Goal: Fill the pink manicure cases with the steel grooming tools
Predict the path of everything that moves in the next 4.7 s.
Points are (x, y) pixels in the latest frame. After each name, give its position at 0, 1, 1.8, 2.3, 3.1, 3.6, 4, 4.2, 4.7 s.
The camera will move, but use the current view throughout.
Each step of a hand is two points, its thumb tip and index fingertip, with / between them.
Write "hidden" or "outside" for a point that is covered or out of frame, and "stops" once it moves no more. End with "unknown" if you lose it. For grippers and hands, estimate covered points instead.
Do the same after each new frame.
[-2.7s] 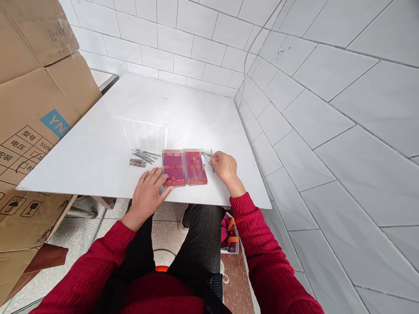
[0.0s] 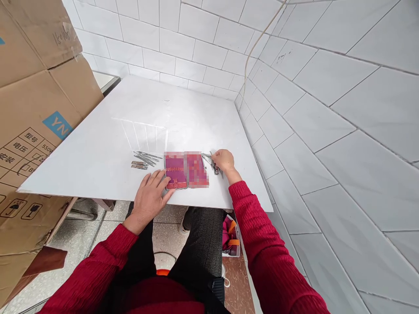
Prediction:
right hand: (214, 158)/(213, 161) (193, 170)/(197, 175) (196, 174)/(197, 178) (197, 176)/(198, 178) (194, 167)/(195, 170) (193, 161)/(196, 162) (193, 160)/(198, 163) (197, 162)/(198, 164) (198, 162)/(197, 164)

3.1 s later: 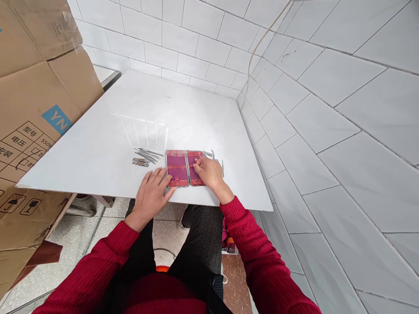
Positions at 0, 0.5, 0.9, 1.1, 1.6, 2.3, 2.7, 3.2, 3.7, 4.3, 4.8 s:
right hand: (196, 165)/(197, 168) (195, 159)/(197, 160) (195, 158)/(199, 162) (198, 160)/(199, 163) (200, 160)/(199, 162) (199, 174)/(201, 178) (198, 179)/(199, 178) (197, 181)/(195, 178) (200, 180)/(196, 180) (199, 180)/(199, 184) (196, 181)/(198, 183)

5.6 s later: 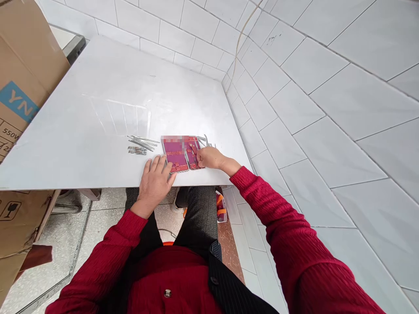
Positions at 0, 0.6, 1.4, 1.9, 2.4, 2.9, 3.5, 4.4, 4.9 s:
small steel scissors: (195, 154) (213, 168) (211, 158) stops
thin steel pick: (146, 140) (146, 140) (146, 140) (146, 140) (146, 140) (146, 140) (141, 144) (141, 145) (138, 145)
right hand: (202, 164)/(201, 165) (220, 171)/(217, 171) (220, 158)/(219, 159) (198, 160)/(196, 161) (155, 150)/(155, 154) (149, 147)/(149, 151) (145, 148)/(145, 151) (147, 142)/(148, 147) (141, 143)/(143, 146)

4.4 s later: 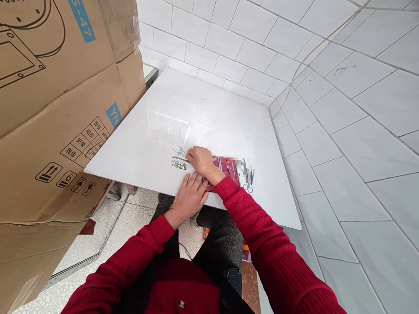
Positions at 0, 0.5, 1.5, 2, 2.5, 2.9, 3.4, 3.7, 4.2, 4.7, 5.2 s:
thin steel pick: (184, 155) (181, 155) (182, 155) (182, 153) (199, 150) (203, 152) (202, 156) (202, 156) (202, 157) (202, 159) (201, 161)
right hand: (190, 154)/(189, 159) (186, 155)/(186, 157) (187, 155)/(186, 156) (187, 154)/(185, 154) (202, 154)/(197, 150) (207, 159)/(204, 145) (207, 161)/(201, 152) (207, 161)/(201, 155) (208, 156)/(205, 151) (207, 157)/(202, 153) (208, 158)/(203, 158)

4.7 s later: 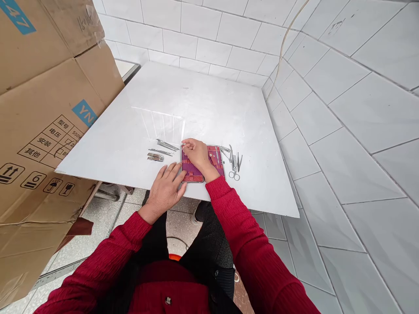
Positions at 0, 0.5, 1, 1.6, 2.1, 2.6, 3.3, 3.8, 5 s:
right hand: (185, 148)/(181, 145) (187, 149)/(182, 150) (184, 149)/(180, 148) (172, 151)/(170, 152) (173, 148)/(172, 153) (173, 149)/(171, 153) (176, 147)/(174, 148) (168, 151)/(166, 154) (159, 149)/(161, 154)

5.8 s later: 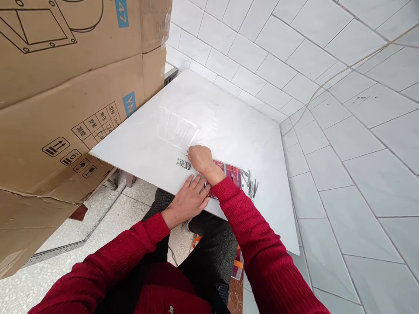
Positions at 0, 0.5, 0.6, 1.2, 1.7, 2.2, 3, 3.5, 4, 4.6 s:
flat steel nail file: (186, 155) (186, 157) (187, 153) (208, 156) (213, 165) (212, 166) (211, 168) (212, 168) (211, 169) hidden
right hand: (191, 154)/(190, 156) (192, 158)/(190, 160) (191, 155)/(189, 157) (209, 157)/(209, 146) (216, 160)/(215, 153) (215, 160)/(211, 156) (215, 163)/(209, 159) (217, 163)/(212, 160) (216, 162)/(211, 161) (202, 157)/(200, 163)

